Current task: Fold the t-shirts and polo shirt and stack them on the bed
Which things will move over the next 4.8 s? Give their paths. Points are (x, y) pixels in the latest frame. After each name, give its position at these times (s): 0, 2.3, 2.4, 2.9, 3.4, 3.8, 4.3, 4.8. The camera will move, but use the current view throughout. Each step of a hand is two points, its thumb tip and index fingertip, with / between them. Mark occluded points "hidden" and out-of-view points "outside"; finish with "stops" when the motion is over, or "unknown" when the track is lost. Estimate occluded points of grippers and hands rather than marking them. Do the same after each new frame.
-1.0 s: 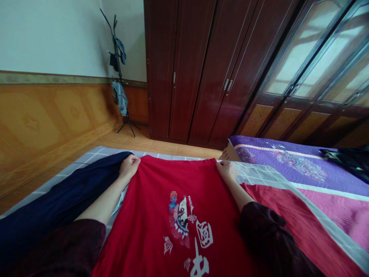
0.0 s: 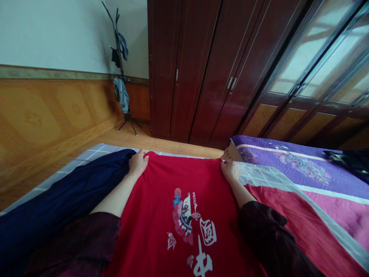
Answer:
red printed t-shirt: (183, 221) (186, 272) (186, 269) (185, 267) outside (180, 268) (182, 276) (183, 266)
right hand: (223, 162)/(223, 165) outside outside outside outside outside outside (273, 275)/(265, 266)

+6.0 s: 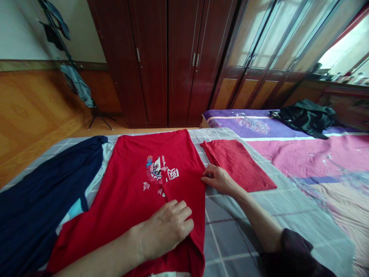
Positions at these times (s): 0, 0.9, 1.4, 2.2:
red printed t-shirt: (153, 191) (151, 190) (149, 195) (146, 199)
left hand: (186, 229)/(188, 229) (220, 273)/(218, 263) (112, 200)/(116, 196) (61, 238)/(59, 235)
right hand: (203, 178)/(202, 178) (187, 199)/(183, 175) (178, 213)/(170, 188) outside

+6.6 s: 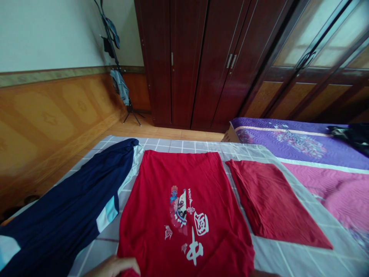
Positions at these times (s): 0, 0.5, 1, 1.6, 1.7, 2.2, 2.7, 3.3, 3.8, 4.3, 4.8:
red printed t-shirt: hidden (182, 182) (183, 182) (183, 192) stops

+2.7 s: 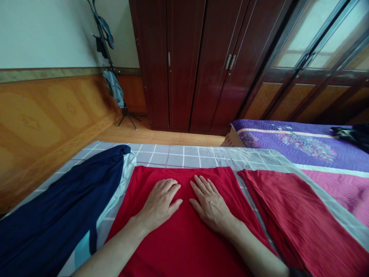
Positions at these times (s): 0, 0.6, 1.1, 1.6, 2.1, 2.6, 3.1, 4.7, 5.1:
left hand: (179, 199)/(182, 187) (180, 202)/(182, 182) (181, 202)/(183, 182) (181, 202)/(182, 181) (181, 201)/(180, 181) (171, 191)/(169, 173) (163, 187)/(161, 170) (153, 239)/(160, 210) (152, 240)/(160, 211)
right hand: (193, 198)/(191, 182) (184, 206)/(185, 184) (186, 202)/(184, 183) (187, 202)/(185, 184) (188, 203)/(190, 181) (194, 196)/(197, 177) (204, 187)/(207, 172) (244, 212)/(244, 196) (240, 216)/(249, 218)

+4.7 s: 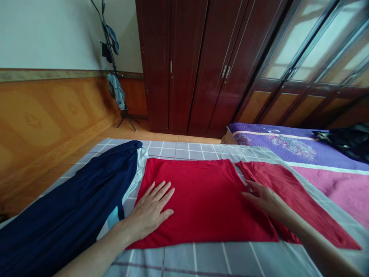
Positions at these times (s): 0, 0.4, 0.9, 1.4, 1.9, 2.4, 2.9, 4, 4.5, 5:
red printed t-shirt: (195, 197) (192, 199) (196, 198) (164, 200) (160, 196) (163, 197) (163, 197) (166, 195) (179, 217) (180, 215)
left hand: (172, 211)/(176, 190) (171, 211)/(176, 191) (171, 209)/(174, 189) (146, 171)/(151, 175) (151, 184)/(151, 172) (148, 189)/(149, 169) (146, 192)/(148, 169) (143, 233)/(161, 220) outside outside/(208, 243)
right hand: (243, 191)/(242, 181) (239, 195)/(247, 197) (239, 186)/(232, 187) (155, 181)/(157, 176) (161, 234)/(158, 210) (188, 227)/(180, 230) (192, 230)/(183, 235) (197, 236)/(186, 238) (232, 263)/(218, 244) (182, 197)/(178, 180)

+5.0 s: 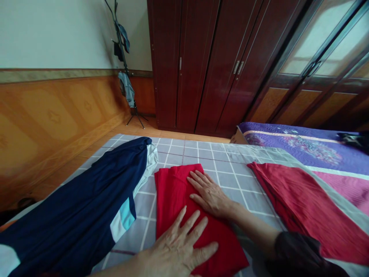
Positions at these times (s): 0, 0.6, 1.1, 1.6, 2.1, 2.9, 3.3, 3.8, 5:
red printed t-shirt: (189, 212) (187, 212) (187, 212) (187, 210) (188, 207) (192, 220) (194, 219) (192, 217) (358, 207)
left hand: outside/(219, 244) (161, 173)/(163, 173) (162, 174)/(160, 173) (156, 173)/(155, 176) (160, 173)/(165, 164) (189, 233)/(195, 196) outside/(206, 229) (170, 182)/(166, 169) (293, 144)/(288, 136)
right hand: (191, 195)/(187, 178) (180, 200)/(177, 178) (178, 202)/(177, 179) (179, 201)/(177, 178) (179, 203)/(176, 179) outside/(212, 261) (200, 207)/(194, 186) (221, 217)/(223, 214) outside

